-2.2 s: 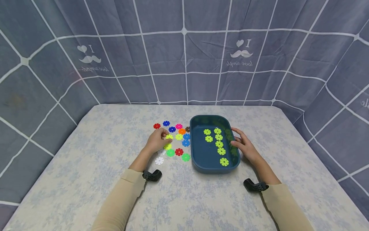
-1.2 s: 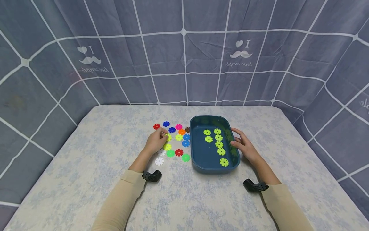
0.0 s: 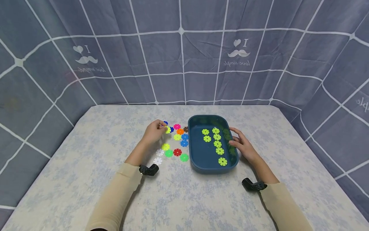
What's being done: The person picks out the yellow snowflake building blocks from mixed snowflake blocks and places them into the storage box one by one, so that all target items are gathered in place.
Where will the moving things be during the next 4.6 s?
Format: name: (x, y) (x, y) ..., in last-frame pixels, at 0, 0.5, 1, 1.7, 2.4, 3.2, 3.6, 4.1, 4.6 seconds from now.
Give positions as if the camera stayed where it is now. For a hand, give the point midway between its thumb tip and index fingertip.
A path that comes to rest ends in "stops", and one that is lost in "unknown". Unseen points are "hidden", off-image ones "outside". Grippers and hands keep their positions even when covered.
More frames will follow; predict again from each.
yellow snowflake block: (168, 130) (171, 122) (179, 120) (192, 123) (201, 126) (209, 134) (211, 139) (210, 145) (211, 145)
left hand: (165, 127) (168, 119) (175, 117) (189, 120) (199, 123) (208, 131) (211, 137) (211, 142) (210, 143)

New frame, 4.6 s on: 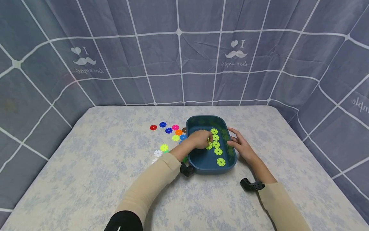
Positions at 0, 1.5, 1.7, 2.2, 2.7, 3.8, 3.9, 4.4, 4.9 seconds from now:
left hand: (209, 144) (207, 143) (208, 142) (209, 138) (205, 132) (185, 129) (183, 129) (172, 134) (166, 139)

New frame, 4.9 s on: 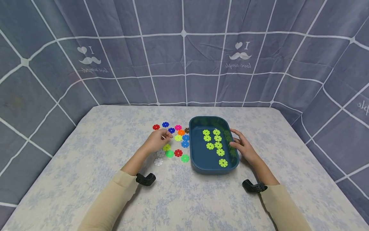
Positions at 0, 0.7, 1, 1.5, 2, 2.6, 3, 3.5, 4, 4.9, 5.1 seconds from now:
yellow snowflake block: (167, 148) (167, 147) (168, 147) (167, 147) (166, 147) (166, 146) (166, 146) (165, 146) (167, 142) (185, 136) (191, 137)
left hand: (169, 139) (165, 146) (165, 147) (163, 146) (165, 148) (163, 146) (162, 144) (162, 143) (163, 140) (182, 133) (188, 134)

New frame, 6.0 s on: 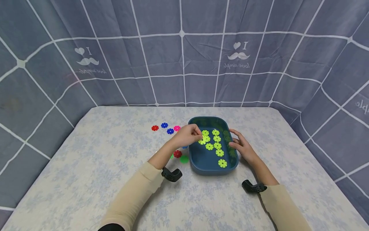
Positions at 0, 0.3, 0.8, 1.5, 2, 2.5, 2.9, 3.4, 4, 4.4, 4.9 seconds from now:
yellow snowflake block: (202, 140) (205, 141) (209, 146) (212, 154) stops
left hand: (200, 137) (203, 138) (209, 143) (211, 152) (210, 154) (210, 154) (209, 154) (208, 153) (203, 140) (191, 134) (177, 134)

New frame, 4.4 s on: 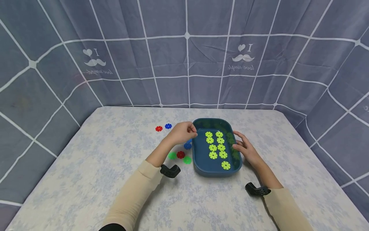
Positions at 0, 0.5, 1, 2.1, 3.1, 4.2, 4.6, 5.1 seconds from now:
yellow snowflake block: (181, 140) (181, 140) (181, 140) (181, 138) (180, 136) (190, 132) (196, 134) (202, 138)
left hand: (194, 135) (180, 134) (176, 136) (177, 139) (176, 134) (187, 129) (194, 130) (200, 133)

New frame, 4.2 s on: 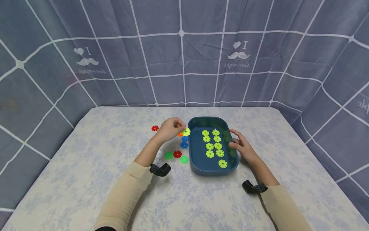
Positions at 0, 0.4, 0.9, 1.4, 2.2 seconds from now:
yellow snowflake block: (186, 132) (193, 133) (199, 137) (205, 141) (210, 156)
left hand: (183, 128) (190, 129) (197, 132) (203, 137) (211, 152)

